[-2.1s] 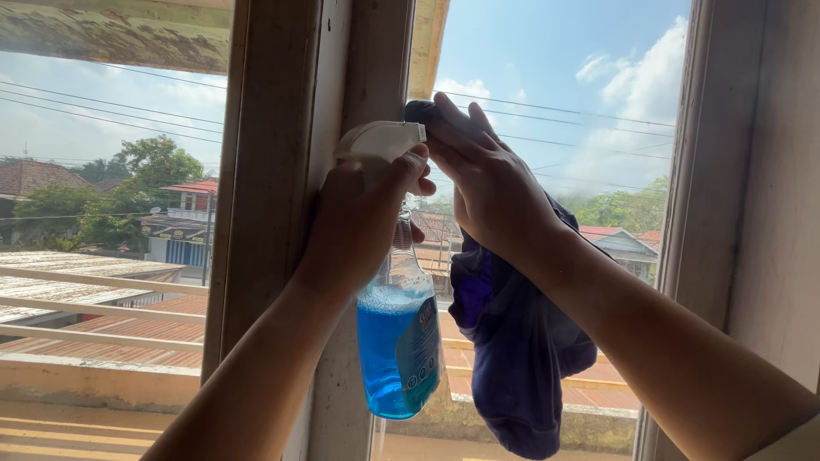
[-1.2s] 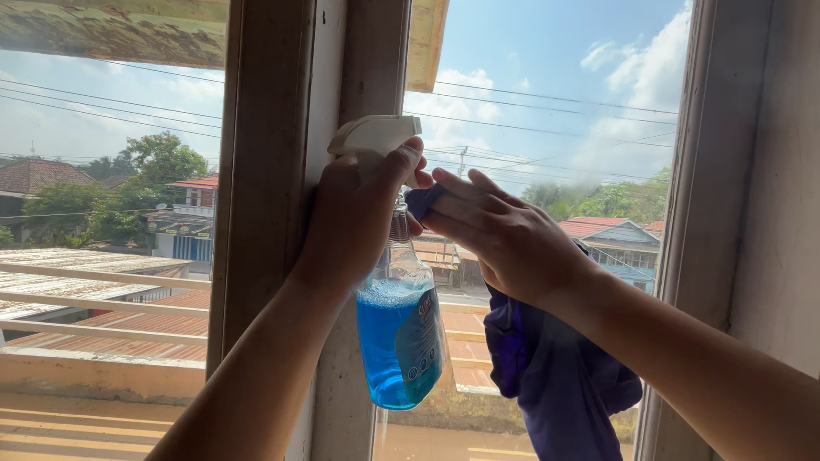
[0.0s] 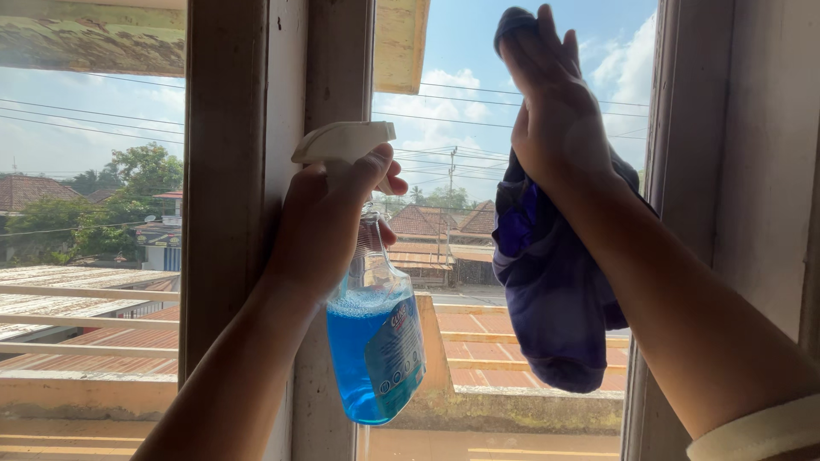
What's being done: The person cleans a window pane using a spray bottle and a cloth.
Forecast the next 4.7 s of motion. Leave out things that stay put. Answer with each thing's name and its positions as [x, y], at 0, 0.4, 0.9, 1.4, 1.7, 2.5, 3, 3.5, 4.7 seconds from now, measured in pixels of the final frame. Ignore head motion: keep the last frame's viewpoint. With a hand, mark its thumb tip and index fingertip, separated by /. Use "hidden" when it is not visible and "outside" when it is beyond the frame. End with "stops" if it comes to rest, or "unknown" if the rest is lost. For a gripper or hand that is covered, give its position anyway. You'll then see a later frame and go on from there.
spray bottle of blue cleaner: [368, 286] [375, 280] [375, 283] [382, 279] [381, 283] [395, 284] [448, 258] [442, 273] [449, 267]
purple cloth: [557, 237] [614, 277] [580, 331] [517, 291] [516, 219] [624, 300] [621, 183] [651, 278] [587, 218]
left hand: [381, 152]/[392, 156] [386, 149]/[399, 172] [390, 152]/[396, 163] [395, 150]/[405, 156] [396, 153]/[406, 164] [414, 152]/[425, 173] [479, 120]/[487, 143] [483, 135]/[484, 148] [470, 117]/[480, 142]
right hand: [534, 97]/[503, 38] [601, 133]/[563, 94] [512, 206]/[464, 179] [458, 163]/[417, 115] [476, 82]/[439, 31] [609, 186]/[615, 113] [630, 25]/outside [617, 131]/[582, 89] [516, 71]/[479, 31]

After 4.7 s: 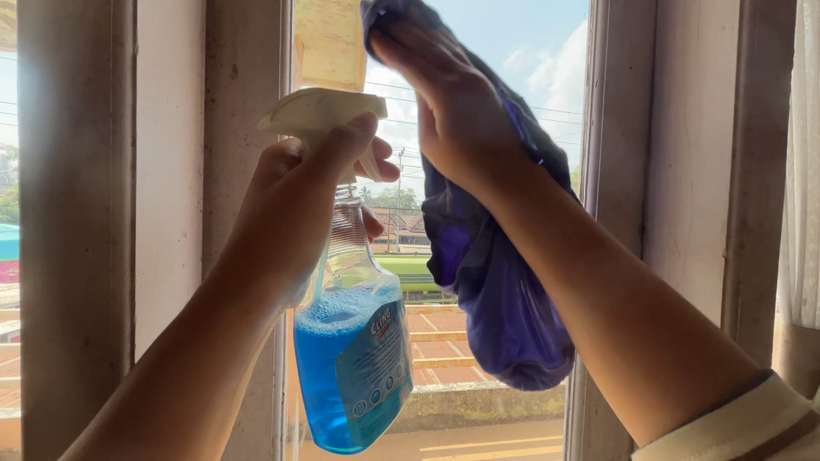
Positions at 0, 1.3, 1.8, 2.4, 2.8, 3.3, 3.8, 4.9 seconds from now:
spray bottle of blue cleaner: [346, 284] [341, 301] [361, 322] [298, 370] [246, 413] [262, 397] [254, 407] [266, 410]
purple cloth: [493, 230] [542, 327] [477, 382] [465, 350] [454, 397] [429, 337] [497, 286] [446, 397]
left hand: [359, 129]/[381, 154] [376, 168]/[392, 203] [403, 187]/[413, 228] [330, 231]/[339, 254] [257, 270]/[286, 284] [247, 254]/[290, 261] [246, 257]/[295, 279] [260, 269]/[303, 291]
right hand: [424, 84]/[382, 41] [492, 196]/[453, 168] [526, 263]/[539, 216] [486, 205]/[481, 164] [409, 272]/[370, 250] [389, 211]/[353, 177] [474, 126]/[463, 84] [354, 327]/[307, 322]

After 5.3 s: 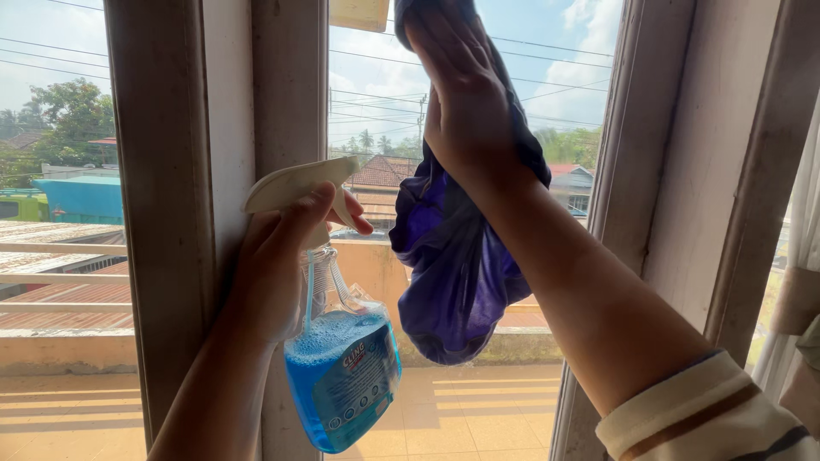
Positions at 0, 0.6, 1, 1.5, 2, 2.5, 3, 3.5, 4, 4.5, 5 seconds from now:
spray bottle of blue cleaner: [336, 315] [323, 315] [327, 321] [328, 328] [333, 335] [328, 336] [339, 329] [327, 323] [327, 333] [385, 351] [397, 342]
purple cloth: [459, 205] [489, 220] [484, 365] [524, 259] [528, 305] [510, 314] [542, 261] [449, 365] [502, 211] [499, 394] [482, 347]
left hand: [325, 188]/[357, 210] [325, 198]/[351, 207] [333, 204]/[360, 216] [338, 212]/[367, 220] [343, 218]/[372, 231] [334, 218]/[368, 230] [341, 218]/[371, 224] [307, 191]/[346, 212] [336, 207]/[367, 236] [410, 226]/[428, 259] [418, 225]/[428, 232]
right hand: [439, 63]/[412, 17] [459, 88]/[426, 58] [493, 277]/[492, 233] [551, 131]/[552, 81] [542, 181]/[541, 135] [448, 205]/[411, 182] [538, 128]/[520, 86] [367, 286]/[330, 267] [498, 73]/[486, 26] [504, 319]/[497, 278] [451, 245]/[424, 218]

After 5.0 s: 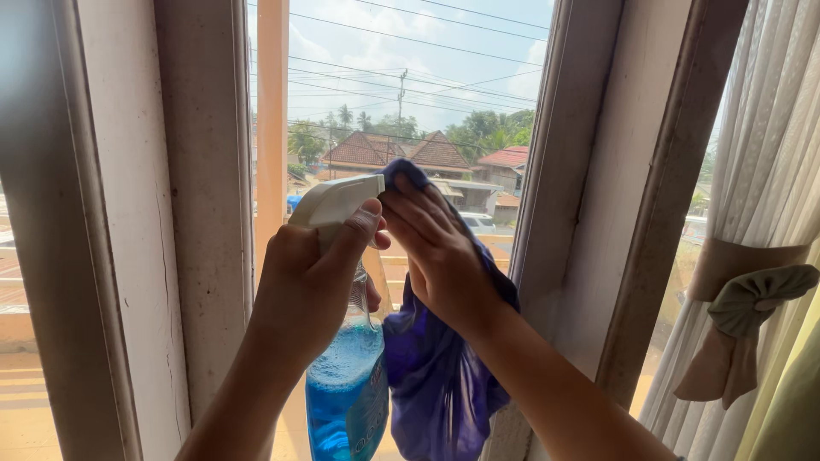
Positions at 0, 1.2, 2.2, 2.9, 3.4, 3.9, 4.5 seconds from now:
spray bottle of blue cleaner: [346, 336] [337, 316] [328, 369] [315, 381] [309, 387] [321, 394] [358, 373]
purple cloth: [438, 336] [419, 337] [452, 333] [491, 318] [395, 319] [410, 278] [457, 280]
left hand: [368, 213]/[382, 219] [349, 195]/[368, 206] [335, 329]/[337, 287] [321, 311]/[324, 298] [320, 367]/[299, 307] [326, 346]/[318, 332] [371, 326]/[355, 300]
right hand: [408, 232]/[379, 203] [389, 253]/[357, 222] [433, 243]/[407, 213] [469, 212]/[444, 183] [349, 233]/[299, 212] [391, 154]/[364, 112] [464, 164]/[463, 119]

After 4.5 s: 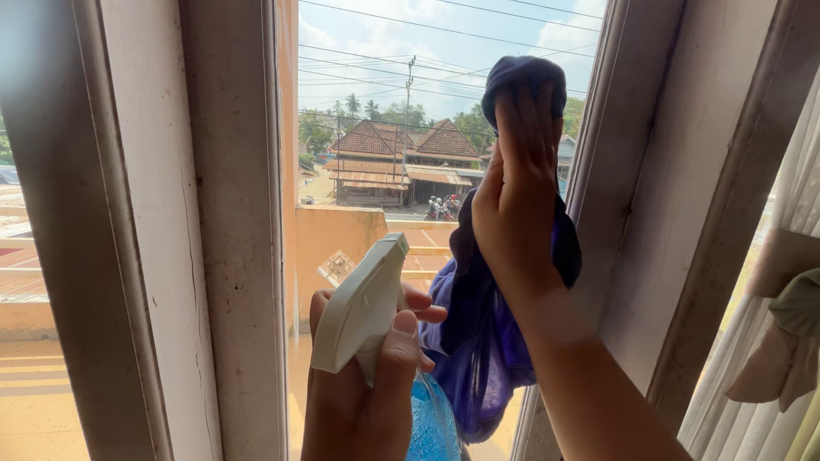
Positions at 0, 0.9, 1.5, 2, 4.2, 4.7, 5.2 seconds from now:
spray bottle of blue cleaner: [391, 365] [413, 373] [419, 382] [411, 385] [381, 386] [402, 391] [400, 391]
purple cloth: [489, 269] [491, 334] [505, 247] [509, 335] [464, 215] [491, 347] [472, 354]
left hand: [405, 317]/[386, 289] [445, 334]/[407, 337] [474, 341]/[420, 295] [467, 342]/[412, 300] [434, 342]/[375, 310] [448, 329]/[398, 303] [448, 335]/[411, 296]
right hand: [502, 146]/[503, 96] [465, 277]/[485, 234] [496, 118]/[512, 65] [485, 228]/[468, 192] [521, 61]/[538, 34] [480, 258]/[499, 217] [431, 279]/[424, 240]

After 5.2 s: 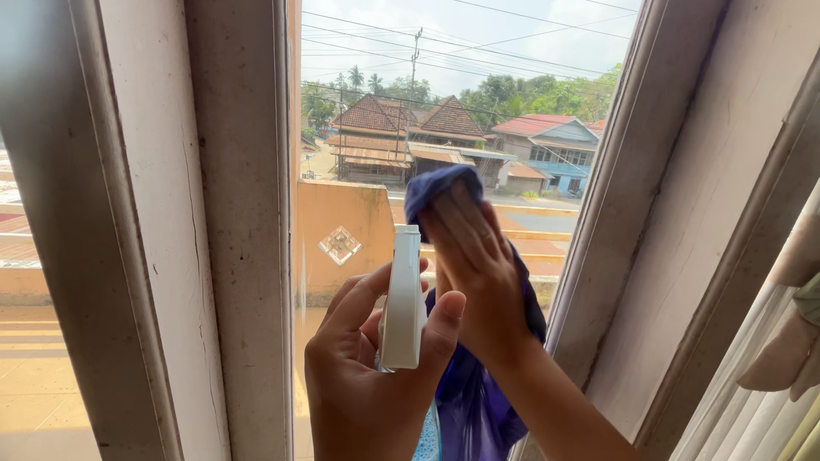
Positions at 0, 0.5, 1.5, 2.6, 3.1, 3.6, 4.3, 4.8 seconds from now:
spray bottle of blue cleaner: [407, 359] [407, 357] [379, 414] [373, 436] [384, 434] [401, 435] [386, 435] [420, 417]
purple cloth: [477, 327] [498, 220] [492, 356] [424, 360] [475, 315] [469, 271] [417, 226] [506, 365]
left hand: [458, 305]/[420, 265] [466, 305]/[418, 267] [433, 349]/[385, 339] [420, 383]/[387, 360] [433, 384]/[403, 364] [450, 395]/[417, 373] [432, 393]/[402, 369] [472, 379]/[439, 351]
right hand: [438, 252]/[433, 211] [486, 77]/[465, 31] [520, 273]/[540, 233] [386, 329]/[388, 281] [486, 224]/[499, 182] [468, 171]/[463, 134] [412, 66]/[402, 40] [484, 322]/[505, 289]

